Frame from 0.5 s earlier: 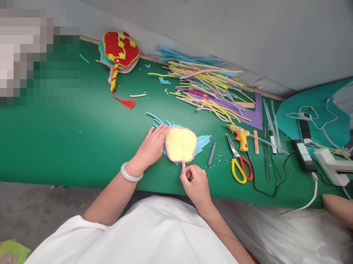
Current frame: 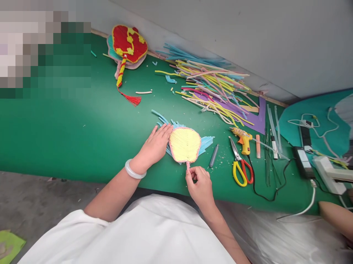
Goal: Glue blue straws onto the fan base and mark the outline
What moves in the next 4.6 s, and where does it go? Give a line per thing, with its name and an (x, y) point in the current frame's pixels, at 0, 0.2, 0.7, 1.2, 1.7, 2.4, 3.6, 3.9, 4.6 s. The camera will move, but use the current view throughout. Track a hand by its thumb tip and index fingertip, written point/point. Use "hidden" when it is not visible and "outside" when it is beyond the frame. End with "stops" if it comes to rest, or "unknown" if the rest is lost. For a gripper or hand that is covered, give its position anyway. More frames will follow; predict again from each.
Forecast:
yellow fan with pink rim and handle: (185, 144) (184, 145) (184, 146) (183, 146) (189, 144) (182, 148) (179, 148) (178, 148) (180, 151)
left hand: (165, 140)/(174, 128) (165, 140)/(173, 128) (167, 139)/(172, 128) (168, 138)/(174, 128) (183, 143)/(193, 134) (189, 160)/(194, 141) (186, 161)/(192, 143) (184, 161)/(192, 143) (187, 160)/(190, 145)
right hand: (188, 171)/(189, 177) (188, 171)/(188, 177) (187, 172)/(188, 179) (187, 172)/(187, 178) (215, 151)/(213, 162) (214, 129)/(207, 122) (214, 132)/(208, 121) (214, 131)/(208, 121) (198, 126)/(194, 125)

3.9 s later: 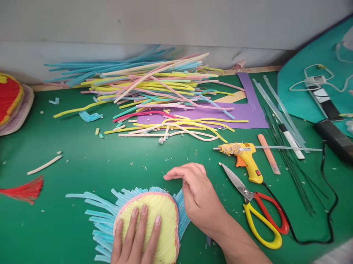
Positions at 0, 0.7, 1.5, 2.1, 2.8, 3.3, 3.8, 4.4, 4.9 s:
gray marker pen: (208, 241) (208, 241) (208, 241) (208, 241) (208, 241) (208, 241) (208, 241) (215, 245) outside
left hand: (163, 253)/(161, 221) (166, 249)/(160, 220) (160, 253)/(158, 222) (148, 261)/(162, 230) (155, 244)/(162, 216) (147, 240)/(160, 214) (149, 243)/(161, 216) (150, 262)/(168, 235) (169, 250)/(179, 221)
right hand: (188, 186)/(168, 178) (156, 194)/(150, 191) (178, 192)/(172, 188) outside/(235, 249) (232, 259)/(220, 240) (232, 258)/(221, 237) (231, 244)/(219, 223) (222, 232)/(209, 226) (246, 261)/(253, 262)

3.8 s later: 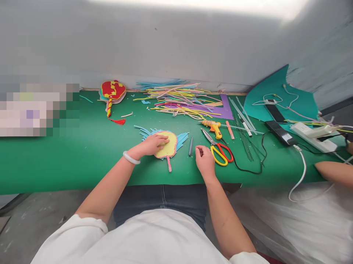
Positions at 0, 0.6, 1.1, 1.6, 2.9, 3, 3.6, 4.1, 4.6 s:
gray marker pen: (191, 147) (191, 150) (204, 143) (187, 141) (186, 144) (186, 144) (186, 147) (185, 149) (185, 152)
left hand: (163, 146)/(170, 142) (166, 139)/(173, 136) (172, 147)/(178, 138) stops
right hand: (198, 150)/(196, 148) (195, 145)/(191, 147) (198, 137)/(199, 134) (185, 136)/(184, 133) (184, 138)/(183, 137) (184, 139)/(183, 137) (184, 141)/(183, 138) (183, 143)/(182, 140) (183, 146)/(182, 142)

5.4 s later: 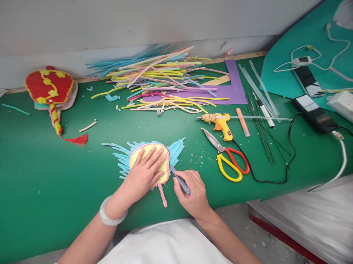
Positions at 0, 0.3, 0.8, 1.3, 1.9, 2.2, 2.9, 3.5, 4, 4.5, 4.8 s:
gray marker pen: (181, 181) (182, 184) (181, 183) (183, 189) (183, 189) (183, 190) (186, 193) (171, 135) (167, 140) stops
right hand: (176, 179)/(175, 176) (177, 181)/(174, 178) (177, 180)/(174, 177) (178, 185)/(176, 183) (180, 187)/(176, 184) (179, 187)/(176, 185) (181, 188)/(178, 188) (164, 131)/(168, 135) (162, 138)/(164, 140) stops

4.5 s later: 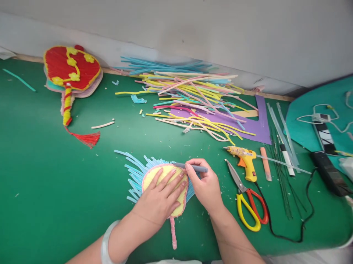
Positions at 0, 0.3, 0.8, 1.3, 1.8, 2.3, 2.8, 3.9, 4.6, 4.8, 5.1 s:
gray marker pen: (191, 167) (193, 169) (200, 170) (197, 169) (200, 170) (174, 161) (169, 162) (183, 160) (175, 159) (164, 161) (157, 163)
left hand: (181, 201)/(187, 182) (181, 200)/(186, 183) (182, 200)/(186, 183) (181, 201)/(186, 183) (180, 201)/(187, 183) (182, 201)/(186, 184) (181, 201)/(185, 185) (181, 201)/(186, 183) (181, 202)/(186, 184) (181, 201)/(184, 185) (177, 201)/(184, 190)
right hand: (187, 165)/(187, 166) (189, 165)/(188, 167) (195, 167)/(194, 169) (193, 167)/(192, 167) (196, 165)/(195, 167) (171, 159)/(172, 162) (164, 159)/(167, 163) (177, 156)/(180, 159) (170, 157)/(174, 160) (159, 159)/(163, 163) (151, 162)/(156, 164)

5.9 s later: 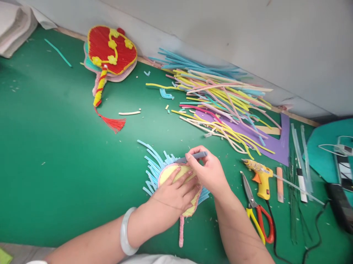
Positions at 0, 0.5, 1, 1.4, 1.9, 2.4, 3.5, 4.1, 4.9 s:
gray marker pen: (191, 158) (181, 161) (183, 159) (190, 156) (201, 168) (202, 180) (174, 168) (167, 168) (179, 161)
left hand: (195, 202)/(201, 186) (193, 201)/(198, 189) (194, 201)/(199, 187) (195, 202)/(200, 186) (192, 202)/(198, 186) (197, 217)/(189, 184) (199, 218)/(188, 180) stops
right hand: (188, 154)/(189, 159) (177, 159)/(179, 162) (179, 157)/(181, 160) (186, 152)/(188, 157) (195, 163)/(198, 164) (194, 175)/(200, 174) (169, 165)/(175, 168) (162, 165)/(168, 168) (173, 157)/(178, 159)

